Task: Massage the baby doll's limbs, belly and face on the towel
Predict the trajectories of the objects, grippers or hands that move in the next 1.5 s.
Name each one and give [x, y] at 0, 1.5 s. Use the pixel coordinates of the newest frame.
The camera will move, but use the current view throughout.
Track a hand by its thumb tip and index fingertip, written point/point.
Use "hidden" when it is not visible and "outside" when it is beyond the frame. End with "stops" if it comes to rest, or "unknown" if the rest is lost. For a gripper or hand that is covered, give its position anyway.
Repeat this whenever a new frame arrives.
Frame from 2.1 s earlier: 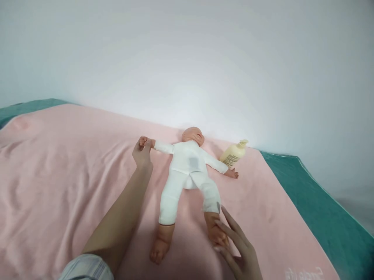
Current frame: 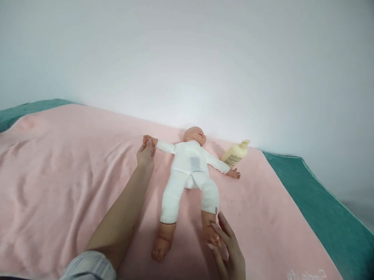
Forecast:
left hand: [150, 139]/[151, 140] [188, 164]/[193, 162]
right hand: [214, 240]/[213, 222] [214, 191]/[217, 176]

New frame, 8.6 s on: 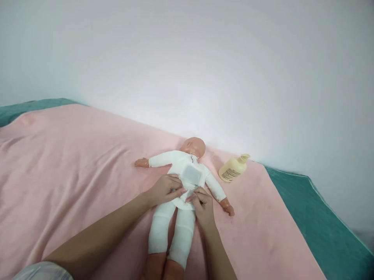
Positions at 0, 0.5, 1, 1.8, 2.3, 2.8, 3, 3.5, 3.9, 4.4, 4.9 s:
left hand: [186, 189]/[178, 198] [183, 184]/[183, 190] [184, 183]/[184, 187] [192, 162]/[192, 169] [191, 168]/[190, 172] [190, 167]/[191, 166] [190, 167]/[191, 165] [189, 168]/[192, 163] [189, 168]/[191, 160] [189, 167]/[192, 158] [184, 203]/[188, 205]
right hand: [192, 193]/[186, 202] [199, 188]/[191, 192] [198, 186]/[190, 190] [209, 164]/[200, 168] [198, 166]/[192, 171] [196, 167]/[193, 166] [196, 167]/[191, 167] [196, 168]/[192, 165] [196, 168]/[192, 162] [199, 168]/[196, 162] [199, 201]/[189, 198]

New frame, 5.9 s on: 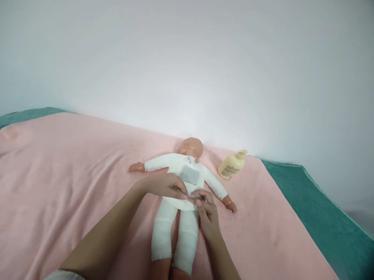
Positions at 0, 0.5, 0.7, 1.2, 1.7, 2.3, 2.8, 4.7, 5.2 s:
right hand: [197, 200]/[188, 198] [199, 197]/[190, 193] [198, 196]/[190, 191] [196, 195]/[191, 187] [202, 165]/[195, 168] [196, 169]/[191, 167] [194, 169]/[190, 164] [192, 193]/[187, 200] [193, 185]/[189, 192]

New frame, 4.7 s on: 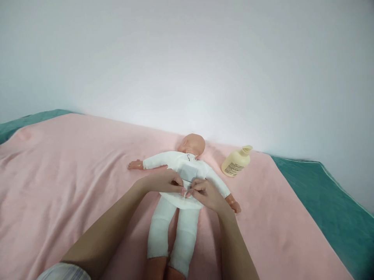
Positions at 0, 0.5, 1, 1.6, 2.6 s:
right hand: [191, 191]/[186, 199] [193, 183]/[189, 190] [195, 177]/[191, 185] [194, 172]/[191, 168] [192, 172]/[191, 163]

